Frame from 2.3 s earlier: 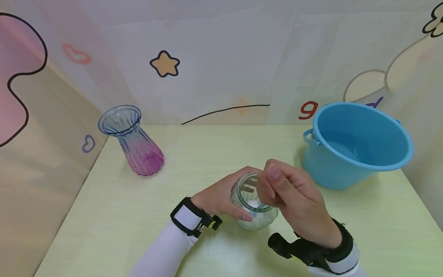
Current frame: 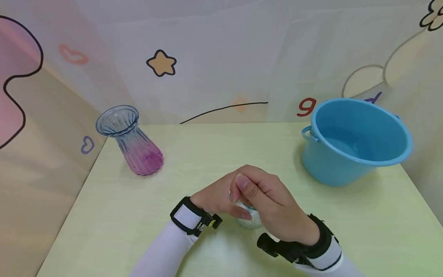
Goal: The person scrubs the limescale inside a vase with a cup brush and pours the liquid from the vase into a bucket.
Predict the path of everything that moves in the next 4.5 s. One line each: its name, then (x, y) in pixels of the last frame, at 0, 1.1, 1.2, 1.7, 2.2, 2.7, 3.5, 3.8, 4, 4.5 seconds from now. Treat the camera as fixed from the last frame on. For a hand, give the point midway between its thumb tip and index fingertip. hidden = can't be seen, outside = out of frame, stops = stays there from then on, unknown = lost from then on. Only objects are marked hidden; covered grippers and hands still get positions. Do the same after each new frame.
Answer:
blue-handled cup brush with white sponge head: hidden (259, 200) (258, 200) (246, 209) (249, 211) (254, 200) (262, 197) (259, 200) (257, 189) (252, 190)
left hand: (256, 201) (259, 192) (259, 192) (255, 201) (262, 195) (260, 195) (260, 190) (259, 192) (260, 194) (261, 196)
right hand: (238, 187) (262, 179) (258, 178) (233, 187) (239, 192) (245, 184) (281, 183) (259, 187) (244, 193) (241, 192)

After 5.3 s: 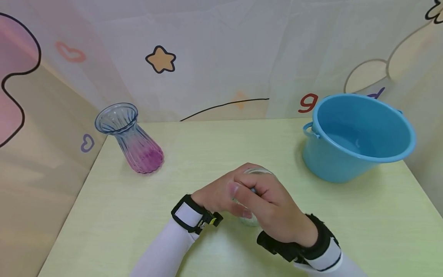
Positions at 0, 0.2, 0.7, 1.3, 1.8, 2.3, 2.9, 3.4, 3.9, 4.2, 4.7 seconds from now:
blue-handled cup brush with white sponge head: (253, 191) (250, 189) (250, 190) (257, 186) (258, 197) (257, 197) (249, 192) (253, 187) (262, 186) (256, 198) (264, 197)
right hand: (243, 193) (242, 191) (242, 194) (239, 185) (271, 189) (261, 189) (240, 194) (242, 190) (242, 184) (256, 184) (291, 196)

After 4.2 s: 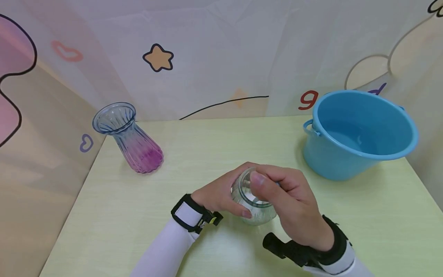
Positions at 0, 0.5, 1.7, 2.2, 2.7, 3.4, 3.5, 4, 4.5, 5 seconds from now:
blue-handled cup brush with white sponge head: (255, 198) (263, 197) (248, 190) (254, 186) (258, 185) (261, 195) (261, 195) (256, 193) (251, 187) (255, 184)
right hand: (255, 184) (291, 196) (239, 193) (240, 188) (238, 184) (273, 198) (274, 200) (265, 198) (239, 189) (237, 187)

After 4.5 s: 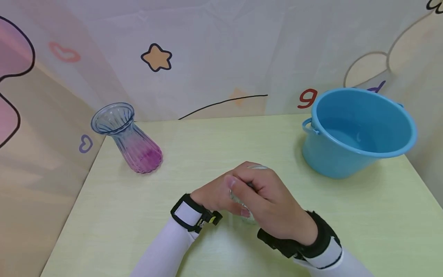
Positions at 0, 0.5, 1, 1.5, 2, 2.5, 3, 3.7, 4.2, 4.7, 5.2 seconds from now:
blue-handled cup brush with white sponge head: (250, 186) (254, 184) (256, 187) (254, 194) (262, 195) (266, 193) (250, 188) (252, 185) (262, 183) (259, 194) (263, 196)
right hand: (238, 189) (236, 187) (244, 189) (257, 190) (271, 197) (251, 193) (239, 189) (239, 188) (239, 181) (264, 187) (283, 200)

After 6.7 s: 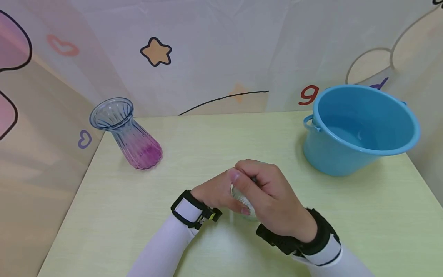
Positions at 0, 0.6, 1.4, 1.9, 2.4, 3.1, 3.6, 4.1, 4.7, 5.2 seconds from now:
blue-handled cup brush with white sponge head: (254, 180) (264, 180) (265, 192) (269, 189) (255, 186) (253, 183) (266, 183) (262, 194) (267, 193) (261, 190)
left hand: (256, 197) (259, 193) (261, 185) (261, 192) (256, 199) (257, 199) (260, 195) (261, 185) (261, 186) (259, 190)
right hand: (239, 183) (243, 177) (272, 188) (249, 188) (242, 184) (240, 186) (242, 180) (275, 185) (272, 182) (254, 175)

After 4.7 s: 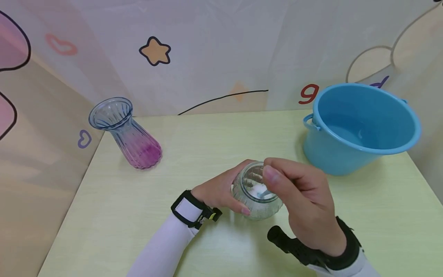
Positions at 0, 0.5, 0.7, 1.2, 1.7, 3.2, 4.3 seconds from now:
blue-handled cup brush with white sponge head: (266, 192) (260, 189) (258, 190) (257, 176) (258, 177) hidden hidden
left hand: (260, 186) (258, 189) (258, 191) (258, 196) (258, 196) (261, 185) (260, 184)
right hand: (272, 181) (253, 175) (251, 174) (245, 177) (245, 178) unknown

